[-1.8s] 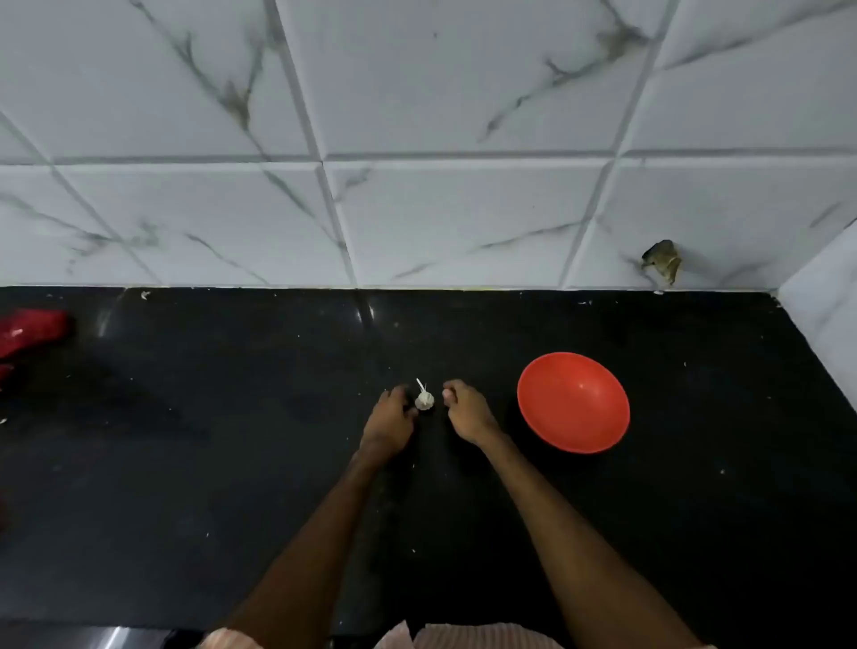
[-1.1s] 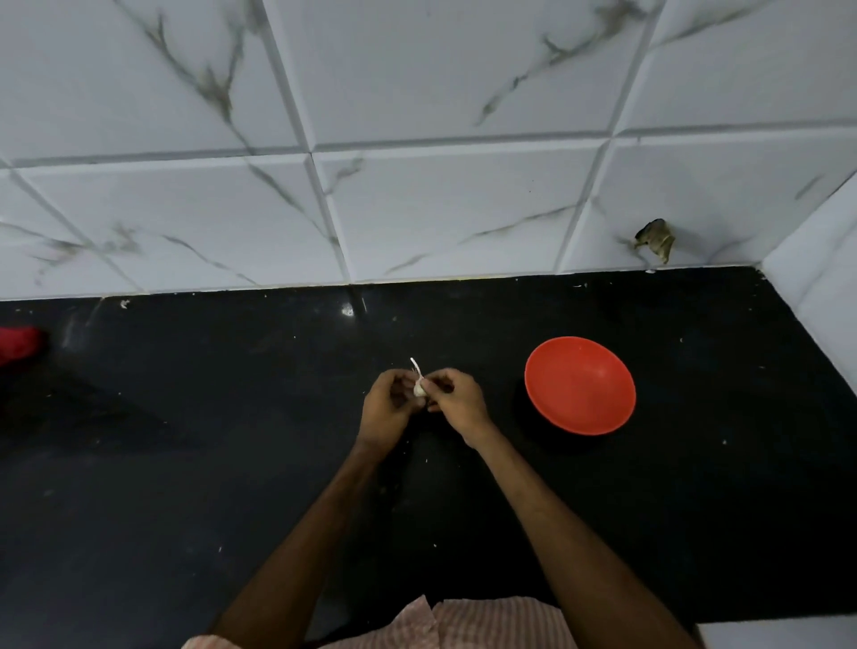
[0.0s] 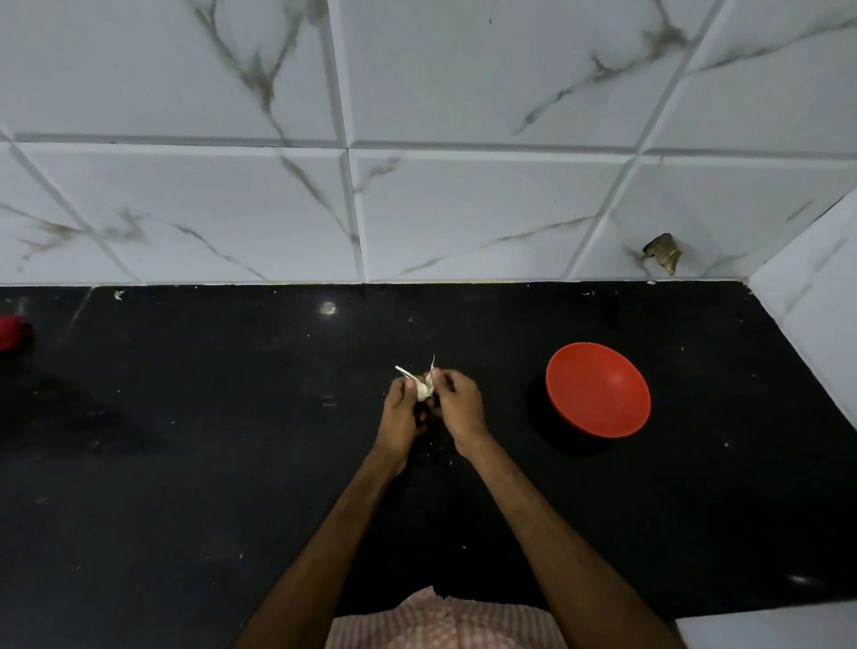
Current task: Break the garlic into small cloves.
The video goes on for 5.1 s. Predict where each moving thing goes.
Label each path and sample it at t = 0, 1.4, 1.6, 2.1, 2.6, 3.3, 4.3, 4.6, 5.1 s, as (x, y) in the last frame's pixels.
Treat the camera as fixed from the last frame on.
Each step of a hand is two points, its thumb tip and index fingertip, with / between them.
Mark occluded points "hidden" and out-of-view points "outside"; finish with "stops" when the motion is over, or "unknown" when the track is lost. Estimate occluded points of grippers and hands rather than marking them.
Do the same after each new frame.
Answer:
white garlic bulb: (423, 389) (405, 401) (415, 399) (416, 385) (422, 394) (418, 400) (418, 396) (417, 399) (414, 390)
left hand: (413, 384)/(428, 389) (411, 403)/(409, 396) (409, 399)/(422, 394) (415, 389)/(430, 388) (417, 393)/(427, 397) (408, 396)/(421, 394) (407, 388)/(419, 392) stops
right hand: (435, 373)/(424, 378) (468, 382)/(462, 377) (437, 381)/(428, 385) (418, 380)/(410, 386) (427, 385)/(410, 389) (417, 385)/(416, 393) (445, 393)/(436, 381) (451, 379)/(443, 380) (414, 378)/(413, 386)

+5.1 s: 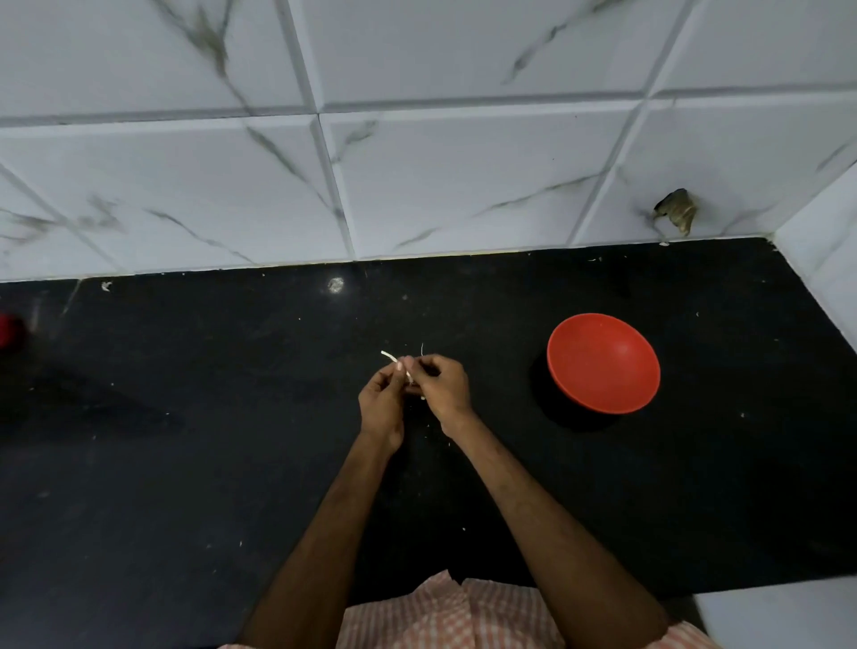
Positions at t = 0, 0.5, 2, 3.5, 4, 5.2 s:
left hand: (404, 371)/(413, 368) (413, 364)/(420, 362) (414, 375)/(423, 373) (396, 373)/(390, 375) (397, 371)/(395, 372) (415, 372)/(416, 387)
right hand: (406, 360)/(406, 368) (427, 356)/(418, 360) (419, 359)/(418, 373) (441, 374)/(431, 363) (428, 368)/(420, 376) (423, 383)/(430, 386)

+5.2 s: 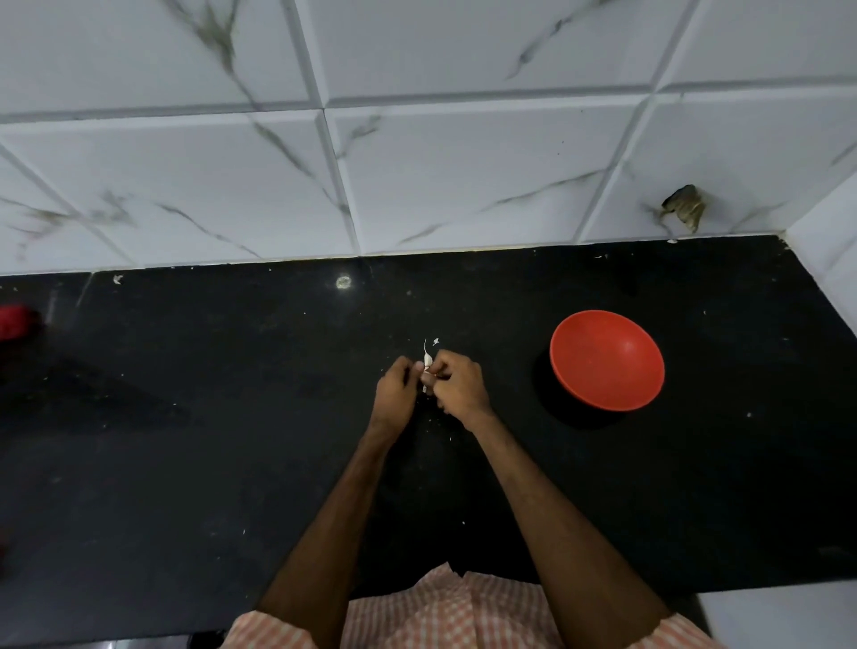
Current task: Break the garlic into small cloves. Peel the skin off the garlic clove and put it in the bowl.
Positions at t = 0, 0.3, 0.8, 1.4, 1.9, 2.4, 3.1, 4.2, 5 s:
white garlic bulb: (419, 373) (413, 363) (418, 372) (428, 360) (429, 361) (432, 360) (425, 368) hidden hidden
left hand: (417, 366)/(418, 381) (401, 352)/(410, 369) (415, 369)/(419, 370) (425, 356)/(438, 368) (423, 358)/(444, 371) (426, 352)/(440, 372) (424, 370)/(430, 362) (391, 364)/(397, 362) (344, 401)/(347, 394)
right hand: (425, 377)/(432, 381) (428, 368)/(423, 363) (444, 367)/(434, 366) (433, 355)/(432, 362) (436, 360)/(429, 363) (436, 357)/(438, 365) (464, 371)/(450, 363) (448, 372)/(442, 364) (367, 398)/(362, 388)

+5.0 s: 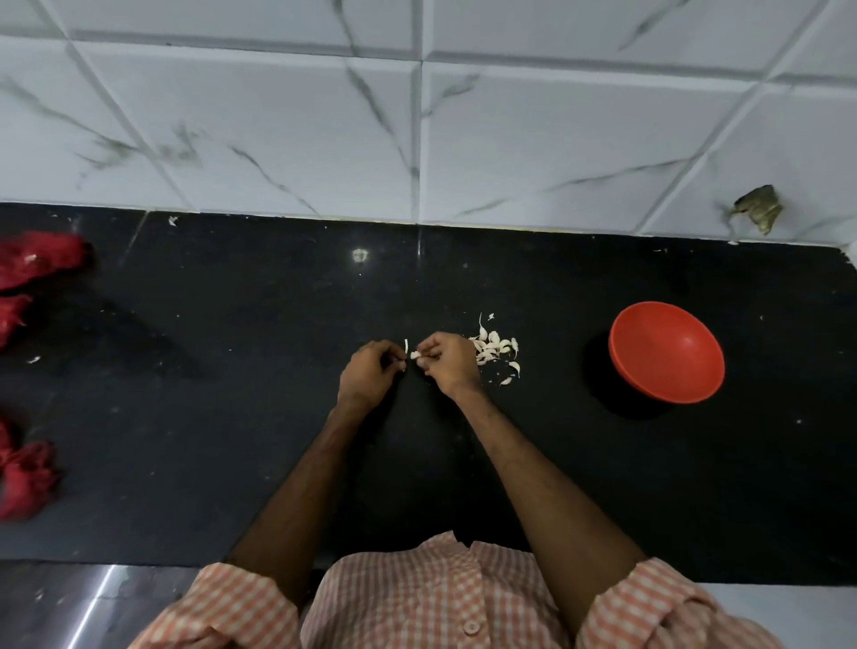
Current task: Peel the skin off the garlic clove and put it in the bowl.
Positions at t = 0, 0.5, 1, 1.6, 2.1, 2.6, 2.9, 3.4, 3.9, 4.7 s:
left hand: (400, 365)/(403, 359) (428, 348)/(446, 325) (479, 356)/(479, 349) (485, 341)/(485, 331) (498, 349)/(494, 344) (489, 335)/(483, 343) (477, 332)/(471, 348) (483, 337)/(467, 338) (492, 332)/(496, 338) (489, 326)/(491, 321)
right hand: (423, 364)/(418, 354) (514, 379)/(516, 342) (516, 361)/(504, 353) (496, 343)/(501, 340) (495, 337)/(498, 338) (521, 329)/(513, 320) (521, 341)/(508, 323) (494, 343)/(496, 334) (495, 341)/(499, 332) (515, 320)/(510, 321)

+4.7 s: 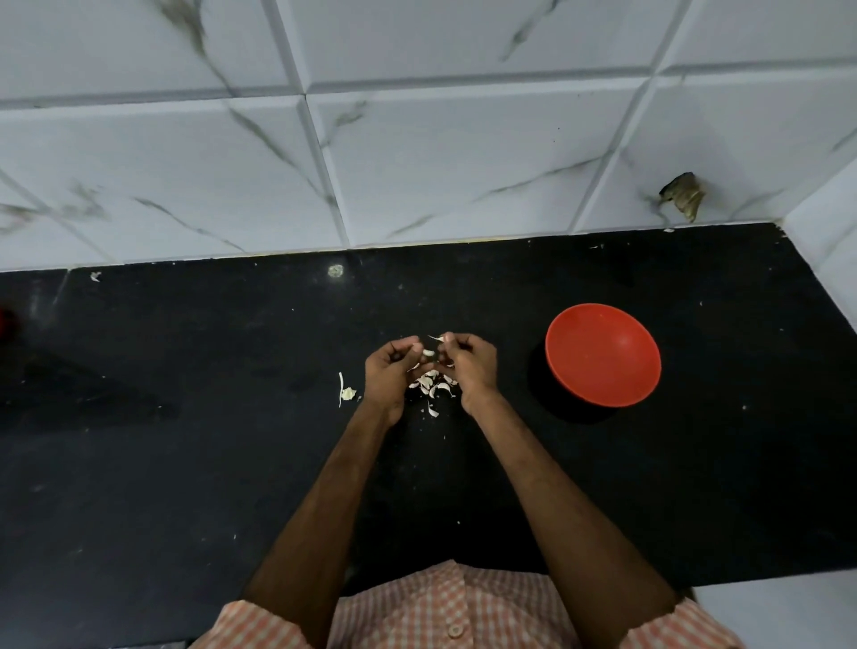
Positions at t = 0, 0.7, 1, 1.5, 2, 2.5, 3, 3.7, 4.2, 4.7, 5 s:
small garlic clove: (428, 353) (424, 354) (426, 349) (423, 343) (429, 338) (434, 333) (431, 340) (432, 334) (435, 330) (435, 324) (433, 316)
left hand: (419, 351)/(420, 345) (418, 357)/(417, 352) (423, 350)/(420, 340) (418, 342)/(429, 356) (427, 340)/(430, 349) (432, 334)/(434, 344) (431, 341)/(433, 349) (429, 330)/(434, 346) (430, 331)/(432, 339) (428, 321)/(431, 330) (430, 326)/(434, 316)
right hand: (447, 340)/(442, 342) (431, 355)/(430, 369) (430, 354)/(433, 365) (431, 343)/(432, 345) (431, 340)/(434, 336) (438, 341)/(444, 338) (430, 341)/(440, 346) (439, 338)/(439, 332) (435, 330)/(442, 333) (443, 322)/(438, 325) (455, 315)/(446, 323)

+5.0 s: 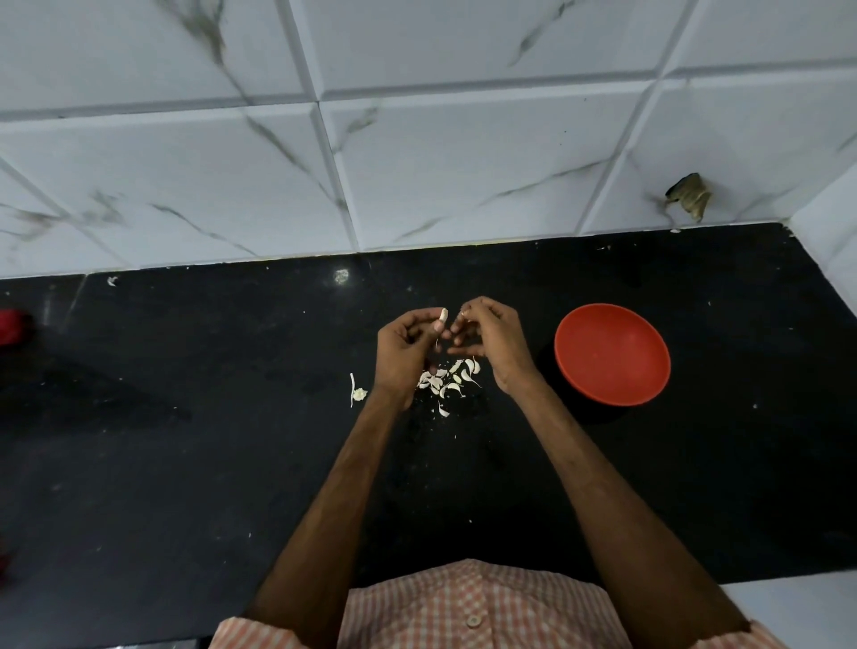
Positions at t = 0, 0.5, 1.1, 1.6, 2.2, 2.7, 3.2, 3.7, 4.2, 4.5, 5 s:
small garlic clove: (443, 316) (440, 293) (446, 294) (449, 303) (435, 291) (426, 284) (440, 287) (437, 300) stops
left hand: (441, 326)/(445, 316) (434, 301)/(434, 296) (437, 303)/(441, 301) (436, 311)/(440, 318) (431, 302)/(437, 296) (422, 292)/(434, 300) (437, 293)/(445, 305) (431, 302)/(433, 312) (430, 306)/(432, 320) (418, 299)/(426, 322) (427, 293)/(436, 313)
right hand: (465, 315)/(457, 322) (453, 297)/(445, 298) (456, 297)/(446, 302) (454, 301)/(448, 311) (442, 292)/(435, 301) (434, 288)/(426, 300) (449, 298)/(455, 318) (443, 295)/(440, 296) (448, 303)/(443, 299) (438, 307)/(435, 301) (445, 300)/(444, 308)

